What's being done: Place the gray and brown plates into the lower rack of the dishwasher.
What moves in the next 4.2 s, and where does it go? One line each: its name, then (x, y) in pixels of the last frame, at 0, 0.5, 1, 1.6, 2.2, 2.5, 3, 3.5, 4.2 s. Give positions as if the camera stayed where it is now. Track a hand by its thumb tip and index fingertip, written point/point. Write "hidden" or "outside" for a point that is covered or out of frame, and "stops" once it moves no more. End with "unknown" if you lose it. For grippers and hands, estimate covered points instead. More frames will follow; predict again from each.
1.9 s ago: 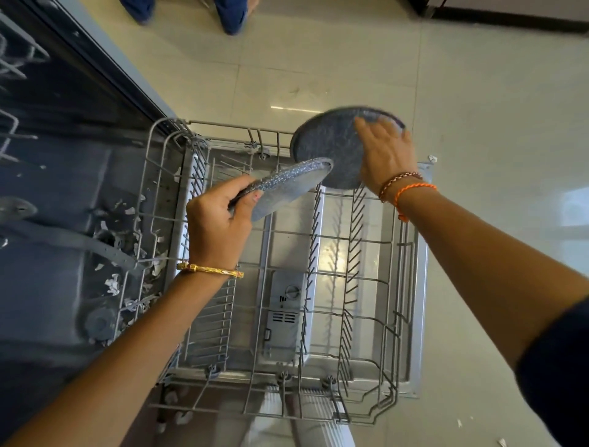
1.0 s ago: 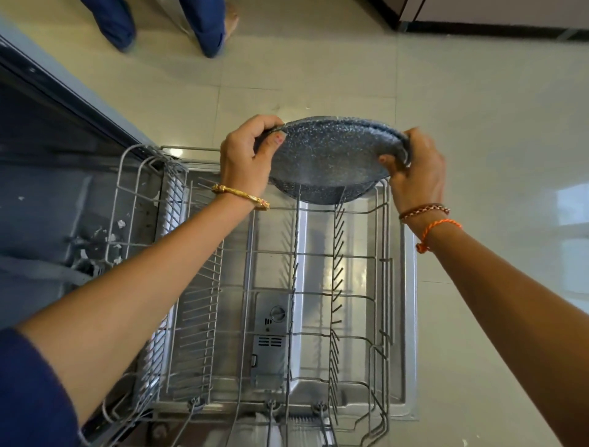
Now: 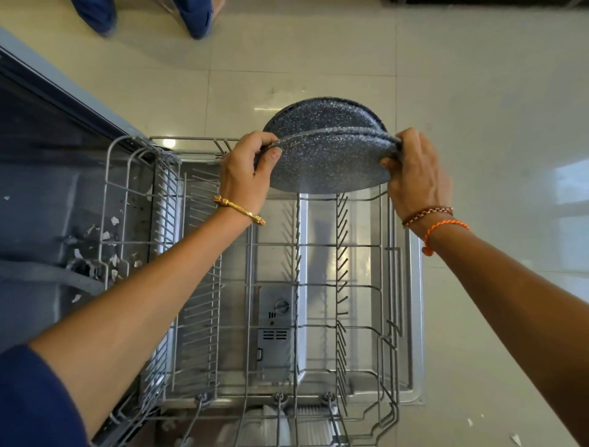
gray speckled plate: (331, 160) (335, 157) (331, 158) (323, 194) stops
left hand: (274, 144)/(273, 137) (279, 142)/(278, 141) (295, 172)/(284, 120) (234, 260)/(240, 251) unknown
right hand: (393, 150)/(398, 143) (396, 148)/(399, 139) (367, 188)/(378, 139) (320, 273)/(339, 259) unknown

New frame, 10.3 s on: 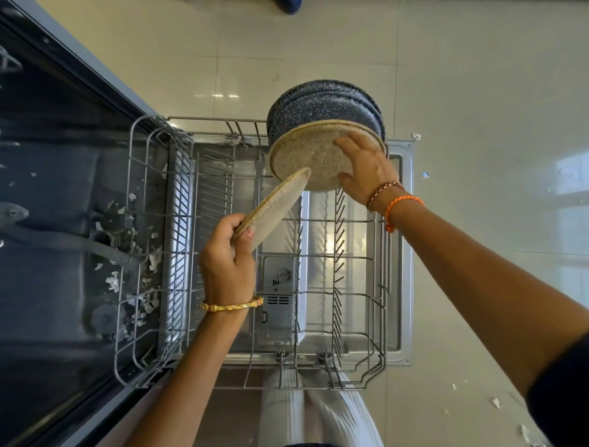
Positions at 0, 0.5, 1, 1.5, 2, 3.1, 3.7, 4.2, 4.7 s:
brown speckled plate: (326, 155) (327, 123) stops
brown speckled plate: (271, 207) (333, 160) (336, 175) (332, 165) (333, 155) (333, 151) (326, 165) (329, 170) (329, 170)
left hand: (251, 221)/(251, 216) (280, 154)/(281, 142) (290, 165)/(293, 154) (282, 160)/(282, 152) (282, 139)/(283, 132) (285, 138)/(286, 129) (296, 179)/(275, 130) (281, 238)/(267, 216) unknown
right hand: (344, 174)/(334, 133) (384, 146)/(383, 143) (386, 167)/(382, 159) (385, 149)/(382, 142) (385, 147)/(381, 140) (386, 141)/(385, 125) (361, 184)/(375, 130) (362, 229)/(391, 229) unknown

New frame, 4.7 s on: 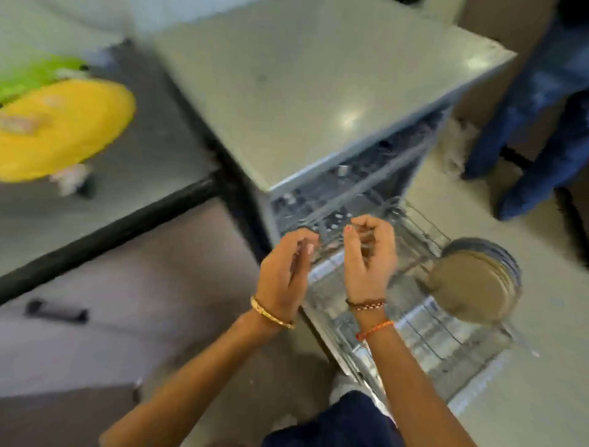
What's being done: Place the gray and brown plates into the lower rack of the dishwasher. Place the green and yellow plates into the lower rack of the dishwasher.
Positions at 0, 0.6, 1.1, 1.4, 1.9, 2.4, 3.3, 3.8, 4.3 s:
green leaf-shaped plate: (37, 77) (37, 77) (37, 77) (37, 77) (37, 77) (37, 77) (37, 77) (36, 82) outside
left hand: (311, 241)/(319, 234) outside outside outside outside outside outside outside outside
right hand: (349, 224)/(354, 221) outside outside outside outside outside outside/(4, 108) outside/(5, 94) outside

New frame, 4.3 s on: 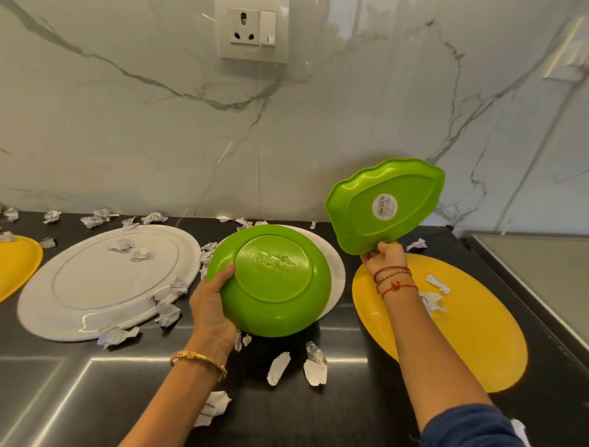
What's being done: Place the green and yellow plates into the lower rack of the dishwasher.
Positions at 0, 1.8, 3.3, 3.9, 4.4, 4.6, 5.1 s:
round green plate: (270, 280) hidden outside outside outside outside outside
green leaf-shaped plate: (385, 206) hidden outside outside outside outside outside

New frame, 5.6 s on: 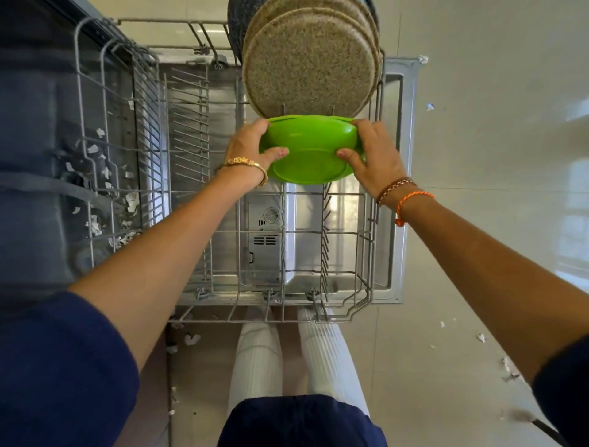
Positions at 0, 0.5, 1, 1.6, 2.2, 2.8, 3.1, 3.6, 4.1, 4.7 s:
round green plate: (310, 151) (308, 140) (304, 149) (290, 161) (290, 161) hidden hidden hidden hidden hidden
left hand: (286, 145)/(275, 126) (281, 128)/(269, 106) (266, 168)/(263, 123) (129, 253)/(125, 293) unknown
right hand: (336, 145)/(349, 124) (339, 135)/(338, 103) (340, 166)/(347, 110) (282, 177)/(289, 126) unknown

